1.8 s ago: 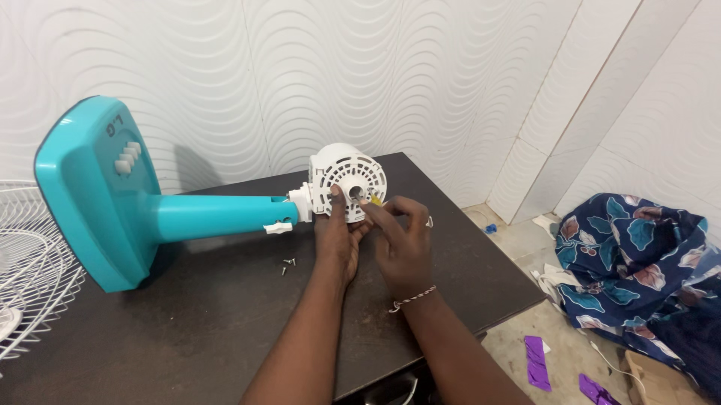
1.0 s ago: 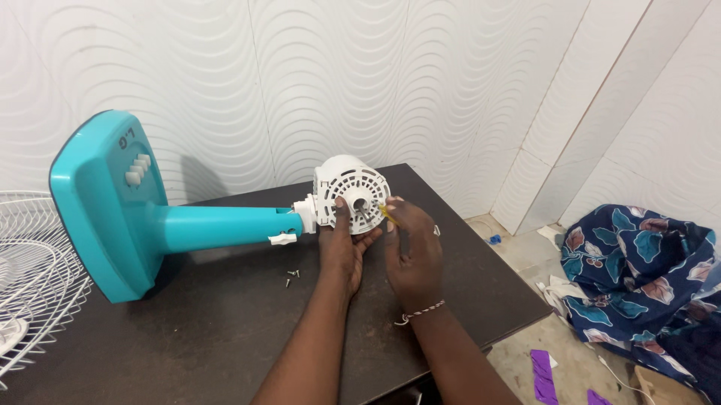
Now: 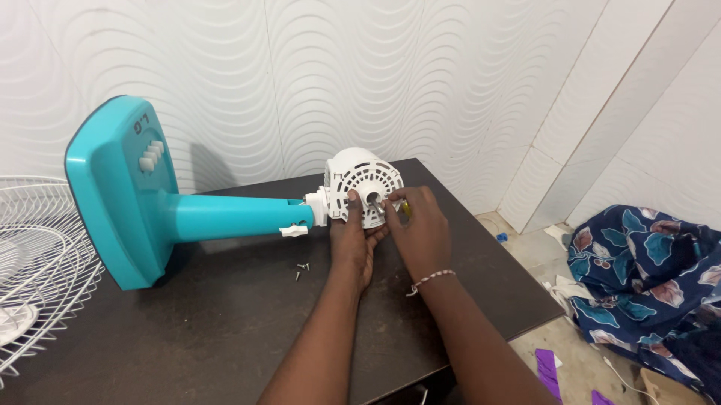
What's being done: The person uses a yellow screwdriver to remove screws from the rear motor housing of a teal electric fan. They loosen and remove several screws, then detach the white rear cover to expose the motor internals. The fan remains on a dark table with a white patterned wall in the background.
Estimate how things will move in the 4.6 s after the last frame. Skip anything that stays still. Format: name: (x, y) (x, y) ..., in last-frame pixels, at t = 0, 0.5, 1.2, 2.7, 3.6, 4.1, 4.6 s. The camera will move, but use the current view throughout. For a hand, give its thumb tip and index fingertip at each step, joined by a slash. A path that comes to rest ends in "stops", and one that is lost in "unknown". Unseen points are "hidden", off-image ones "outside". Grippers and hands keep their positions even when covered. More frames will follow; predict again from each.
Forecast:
yellow screwdriver: (406, 208) (396, 198) (432, 214) (419, 182) (415, 181) (406, 187) (402, 182)
left hand: (351, 194)/(358, 191) (351, 193)/(362, 191) (365, 195)/(368, 201) stops
right hand: (386, 205)/(396, 198) (386, 198)/(392, 193) (430, 213)/(439, 191) (424, 177)/(434, 153) (419, 179)/(421, 150) (396, 186)/(405, 162) (391, 185)/(402, 158)

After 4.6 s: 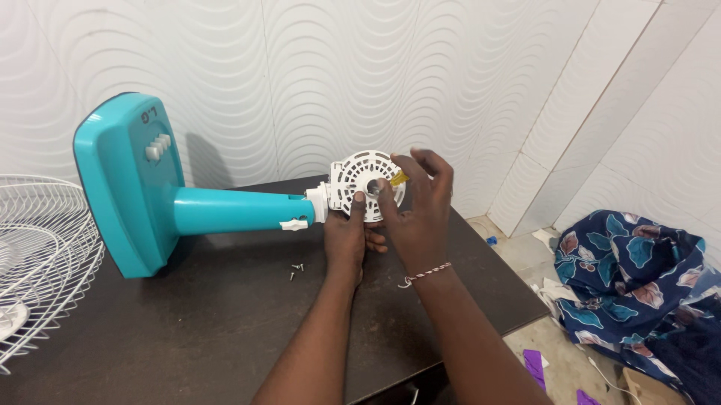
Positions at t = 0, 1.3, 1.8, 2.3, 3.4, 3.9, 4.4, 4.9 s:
right hand: (386, 182)/(399, 154) (394, 179)/(404, 157) (399, 181)/(409, 159) (406, 177)/(418, 148) (405, 172)/(409, 137) (401, 178)/(403, 139) (408, 170)/(414, 137) (399, 176)/(401, 141)

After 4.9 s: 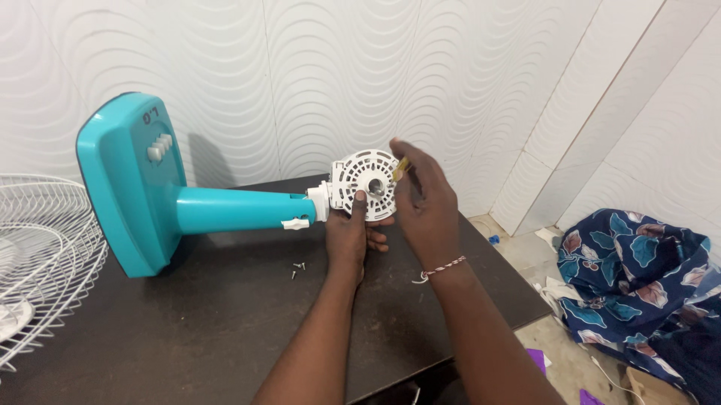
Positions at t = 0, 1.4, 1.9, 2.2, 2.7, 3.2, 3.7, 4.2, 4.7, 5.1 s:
yellow screwdriver: (400, 169) (428, 163) (435, 174) (434, 172) (443, 201) (403, 188) (400, 189) (403, 213) (391, 233) (399, 229)
right hand: (399, 175)/(400, 140) (432, 162)/(447, 129) (445, 165)/(463, 150) (446, 163)/(461, 152) (460, 177)/(464, 169) (387, 193)/(396, 177) (388, 191)/(396, 182) (388, 206)/(398, 199) (368, 230)/(373, 221) (387, 220)/(394, 218)

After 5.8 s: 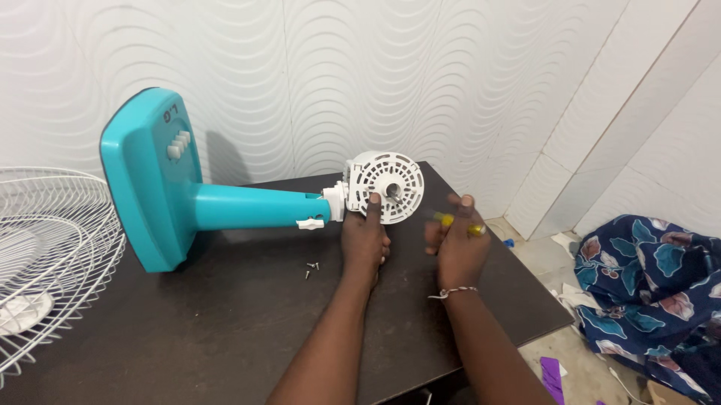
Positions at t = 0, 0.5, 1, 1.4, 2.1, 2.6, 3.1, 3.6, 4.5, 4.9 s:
yellow screwdriver: (453, 222) (426, 222) (429, 222) (432, 223) (431, 224) (430, 225) (431, 225) (433, 223) (424, 227) (403, 256)
left hand: (375, 194)/(381, 214) (378, 200)/(382, 212) (384, 229)/(381, 244) (298, 243)/(305, 239) (293, 294)/(288, 281) (308, 285)/(298, 278) (310, 243)/(301, 238) (382, 234)/(369, 168) (385, 235)/(344, 168) (384, 236)/(344, 167)
right hand: (466, 202)/(447, 206) (406, 207)/(397, 210) (404, 210)/(397, 211) (406, 211)/(399, 214) (406, 211)/(399, 214) (406, 211)/(400, 214) (406, 210)/(400, 213) (404, 211)/(400, 215) (410, 225)/(407, 217) (392, 258)/(400, 238)

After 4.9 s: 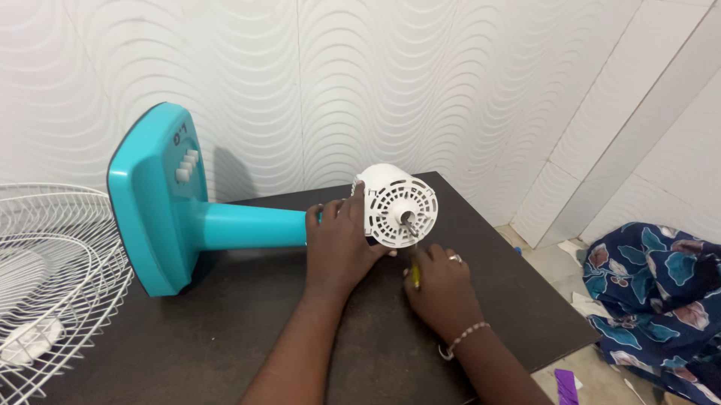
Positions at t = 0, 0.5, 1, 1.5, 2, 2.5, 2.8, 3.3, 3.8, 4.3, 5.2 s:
yellow screwdriver: (416, 273) (394, 287) (368, 288) (361, 288) (369, 294) stops
white vented motor cover: (402, 213) (405, 215) (406, 221) (405, 225) (405, 224) (401, 225) (404, 226) (402, 225) (403, 230) (406, 233) (391, 232)
left hand: (397, 253)/(357, 183) (393, 254)/(364, 182) (385, 256)/(370, 186) (379, 253)/(373, 188) (378, 247)/(367, 209) (400, 233)/(374, 209) (410, 234)/(371, 216) (401, 237)/(368, 203) (404, 244)/(369, 210) (396, 239)/(378, 190) (369, 226)/(380, 196)
right hand: (404, 274)/(412, 254) (393, 296)/(400, 263) (366, 295)/(371, 280) (385, 286)/(384, 285) (401, 241)/(437, 198) (399, 244)/(433, 194) (402, 243)/(427, 197) (397, 240)/(428, 197) (397, 244)/(430, 203) (394, 245)/(433, 207) (378, 245)/(385, 199)

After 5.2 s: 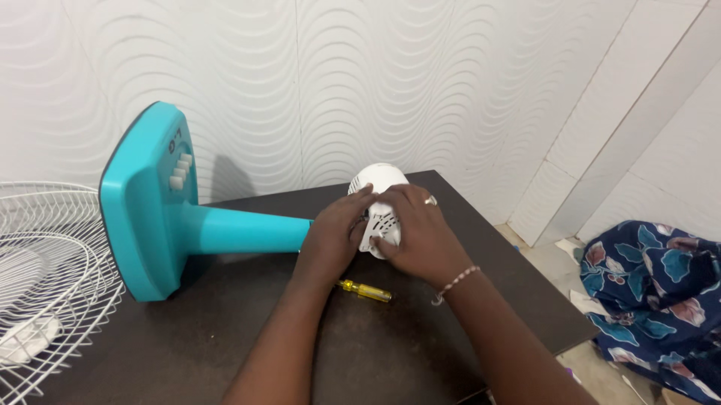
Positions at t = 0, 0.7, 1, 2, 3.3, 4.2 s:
left hand: (365, 224)/(376, 193) (364, 216)/(368, 193) (360, 219)/(368, 190) (357, 217)/(365, 186) (351, 249)/(360, 218) (386, 248)/(366, 225)
right hand: (375, 242)/(381, 197) (379, 245)/(375, 204) (375, 244)/(371, 202) (382, 248)/(396, 206) (392, 254)/(416, 202) (390, 274)/(422, 208)

